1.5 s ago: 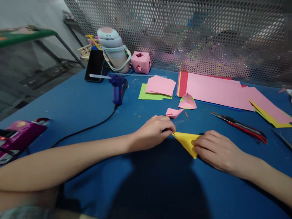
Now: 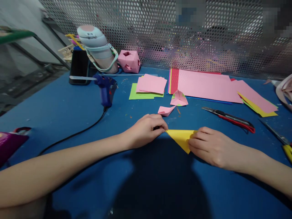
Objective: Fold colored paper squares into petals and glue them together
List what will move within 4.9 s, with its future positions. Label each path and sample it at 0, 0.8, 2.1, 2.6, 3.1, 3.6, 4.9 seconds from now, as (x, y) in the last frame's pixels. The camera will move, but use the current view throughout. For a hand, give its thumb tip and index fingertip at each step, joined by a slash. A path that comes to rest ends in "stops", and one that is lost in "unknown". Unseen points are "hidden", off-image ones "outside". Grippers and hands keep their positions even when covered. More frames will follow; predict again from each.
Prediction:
left hand: (165, 128)/(168, 132) (162, 128)/(167, 131) (173, 137)/(179, 139) (171, 137)/(172, 142) (182, 167)/(180, 145) (186, 185)/(181, 152) (186, 197)/(189, 151)
right hand: (193, 151)/(192, 153) (194, 156)/(191, 155) (191, 153)/(191, 156) (191, 154)/(192, 157) (190, 149)/(184, 151) (192, 155)/(189, 156) (199, 142)/(187, 135)

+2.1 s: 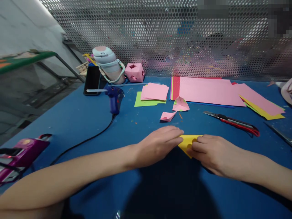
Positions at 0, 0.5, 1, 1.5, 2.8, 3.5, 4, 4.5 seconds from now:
yellow paper square: (188, 144) (186, 144) (186, 143) (187, 141) (187, 144) (186, 144) (191, 144) (188, 134)
left hand: (175, 141)/(181, 144) (173, 141)/(175, 147) (186, 172)/(183, 150) (190, 191)/(184, 157) (190, 202)/(192, 156) (176, 151)/(176, 136) (178, 138)/(178, 137) (174, 134)/(174, 139)
right hand: (195, 158)/(195, 161) (195, 158)/(196, 161) (193, 153)/(187, 155) (196, 159)/(192, 161) (202, 146)/(189, 140) (197, 140)/(196, 139) (200, 129)/(192, 128) (195, 126)/(200, 109)

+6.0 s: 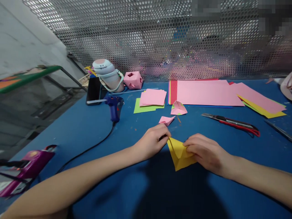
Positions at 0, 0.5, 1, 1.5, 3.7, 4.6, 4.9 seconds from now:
yellow paper square: (181, 154) (177, 154) (177, 155) (176, 155) (180, 154) (175, 147) (173, 148)
left hand: (167, 136)/(171, 140) (166, 136)/(170, 140) (165, 136)/(170, 141) (164, 137)/(170, 142) (179, 176)/(174, 177) (185, 205)/(179, 183) (185, 205)/(181, 184)
right hand: (191, 151)/(186, 153) (190, 161)/(183, 161) (191, 166)/(185, 167) (191, 169)/(185, 169) (193, 174)/(201, 177) (186, 159)/(170, 151) (188, 152)/(173, 142)

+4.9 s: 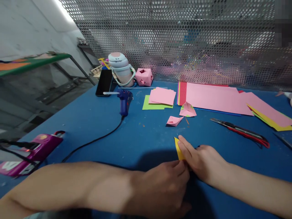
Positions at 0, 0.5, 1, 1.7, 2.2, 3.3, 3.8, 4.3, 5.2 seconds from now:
yellow paper square: (179, 149) (181, 147) (182, 150) (192, 157) (192, 158) (193, 147) (194, 145) (194, 144) (190, 148)
left hand: (190, 208)/(186, 186) (190, 208)/(183, 189) (190, 206)/(185, 183) (193, 185)/(190, 180) (183, 146)/(185, 147) (191, 141)/(184, 133) (186, 137)/(183, 133) (183, 139)/(185, 134) (190, 144)/(187, 135)
right hand: (193, 155)/(179, 143) (189, 158)/(174, 146) (193, 158)/(177, 145) (240, 176)/(222, 166) (218, 152)/(207, 144) (200, 143)/(196, 125) (202, 141)/(198, 127) (203, 142)/(198, 129) (198, 145)/(193, 130)

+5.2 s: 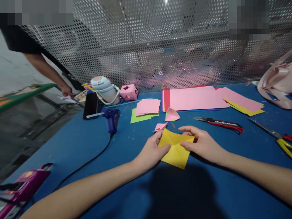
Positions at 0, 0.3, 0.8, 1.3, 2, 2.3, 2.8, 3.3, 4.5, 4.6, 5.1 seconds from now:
yellow paper square: (176, 149) (181, 154) (182, 155) (181, 160) (179, 155) (179, 143) (179, 153) (180, 153) (178, 149) (178, 150) (175, 152)
left hand: (175, 145)/(172, 138) (171, 143)/(171, 133) (169, 145)/(174, 147) (174, 151)/(180, 154) (171, 148)/(175, 139) (168, 140)/(159, 121) (171, 150)/(174, 133) (170, 150)/(177, 136) (172, 150)/(174, 139) (174, 147)/(173, 143) (173, 144)/(172, 141)
right hand: (183, 144)/(177, 131) (189, 145)/(177, 132) (188, 145)/(179, 135) (185, 150)/(175, 144) (188, 146)/(188, 151) (187, 137)/(188, 139) (188, 145)/(182, 139) (185, 143)/(179, 141) (188, 136)/(181, 129) (185, 136)/(181, 126) (184, 143)/(179, 131)

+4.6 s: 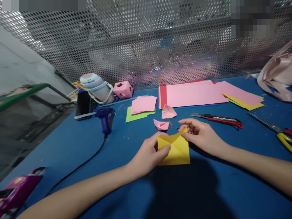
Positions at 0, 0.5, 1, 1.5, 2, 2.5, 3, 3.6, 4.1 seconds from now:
yellow paper square: (175, 149) (172, 150) (172, 148) (175, 140) (177, 146) (179, 146) (180, 147) (176, 147) (176, 153)
left hand: (171, 146)/(170, 141) (170, 143)/(169, 139) (169, 141)/(169, 136) (172, 131)/(173, 127) (168, 133)/(175, 133) (175, 135)/(179, 141) (178, 138)/(180, 144) (177, 136)/(177, 141) (178, 138)/(178, 138)
right hand: (183, 134)/(178, 124) (181, 142)/(176, 128) (181, 137)/(179, 128) (178, 126)/(178, 123) (181, 130)/(179, 132) (177, 131)/(182, 135) (175, 133)/(181, 137) (180, 137)/(182, 140) (180, 141)/(184, 144)

